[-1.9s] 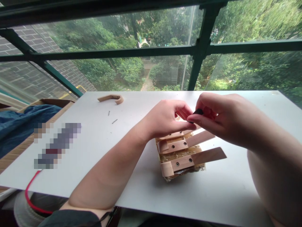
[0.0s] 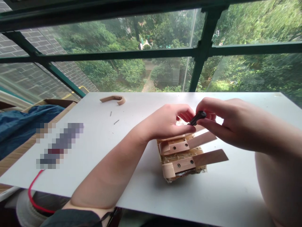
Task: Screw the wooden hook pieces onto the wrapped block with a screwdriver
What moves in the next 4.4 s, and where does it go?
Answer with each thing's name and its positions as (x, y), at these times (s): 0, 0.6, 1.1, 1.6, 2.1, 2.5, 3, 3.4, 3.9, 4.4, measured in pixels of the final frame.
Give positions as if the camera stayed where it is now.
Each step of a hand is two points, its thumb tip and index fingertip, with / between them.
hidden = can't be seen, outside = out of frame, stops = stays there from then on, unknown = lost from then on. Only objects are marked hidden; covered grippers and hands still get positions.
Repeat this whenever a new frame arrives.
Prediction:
left hand: (194, 130)/(195, 123) (203, 128)/(195, 120) (197, 127)/(198, 122) (196, 131)/(199, 128) (200, 130)/(194, 123) (200, 128)/(193, 122) (196, 128)/(195, 122) (195, 124)/(188, 114) (197, 129)/(191, 122) (194, 126)/(195, 122)
right hand: (202, 123)/(204, 120) (196, 120)/(208, 122) (205, 118)/(192, 118) (200, 123)/(199, 122) (195, 119)/(205, 121) (196, 120)/(202, 118) (206, 118)/(193, 118) (205, 117)/(197, 115) (201, 119)/(201, 118) (198, 120)/(192, 115)

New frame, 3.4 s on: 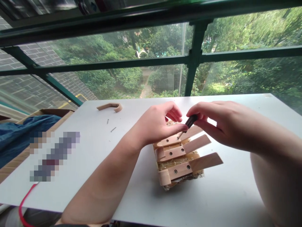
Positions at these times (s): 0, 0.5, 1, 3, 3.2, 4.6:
left hand: (189, 129)/(182, 120) (191, 134)/(186, 127) (188, 132)/(189, 127) (201, 140)/(192, 132) (199, 143)/(191, 137) (166, 144)/(173, 132)
right hand: (198, 123)/(190, 120) (193, 125)/(194, 123) (191, 126)/(185, 121) unknown

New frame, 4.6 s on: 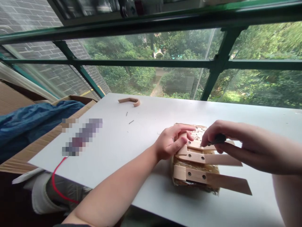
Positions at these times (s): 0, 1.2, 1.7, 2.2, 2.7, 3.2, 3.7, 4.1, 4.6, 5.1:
black-handled screwdriver: hidden (214, 134) (213, 131) (214, 130) (217, 132) (215, 128) (215, 131) (217, 133) (216, 128) (209, 130)
left hand: (189, 141)/(194, 132) (181, 136)/(184, 139) stops

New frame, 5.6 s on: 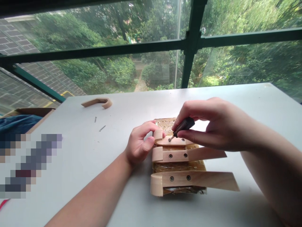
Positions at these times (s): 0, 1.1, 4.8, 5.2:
black-handled screwdriver: (183, 127) (196, 118) (195, 126) (195, 124)
right hand: (181, 135)/(179, 131) (199, 128)/(192, 122) (196, 135)/(193, 132) (189, 131)/(194, 131)

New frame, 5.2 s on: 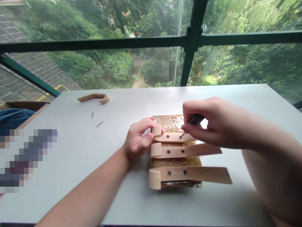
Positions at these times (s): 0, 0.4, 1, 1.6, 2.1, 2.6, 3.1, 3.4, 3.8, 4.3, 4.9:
right hand: (187, 128)/(192, 128) (202, 134)/(186, 133) (197, 130)/(189, 128) (185, 127)/(180, 127) (203, 129)/(188, 129) (185, 128)/(188, 128) (204, 131)/(186, 132) (199, 131)/(188, 131) (188, 135)/(195, 130) (189, 129)/(180, 126) (202, 129)/(185, 129)

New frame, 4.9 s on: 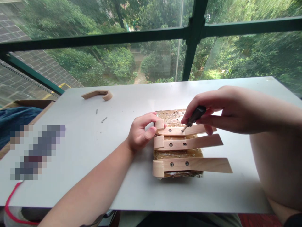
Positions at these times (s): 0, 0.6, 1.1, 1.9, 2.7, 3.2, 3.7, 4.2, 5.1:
black-handled screwdriver: (195, 116) (196, 119) (190, 113) (195, 119) (191, 113) (195, 117) (194, 116) (191, 123) (192, 120)
right hand: (204, 122)/(187, 122) (196, 127)/(192, 125) (187, 121)/(186, 118) (200, 123)/(189, 124) (188, 122)/(190, 116) (202, 125)/(185, 124) (192, 127)/(190, 122) (196, 137)/(184, 131) (182, 127)/(188, 123)

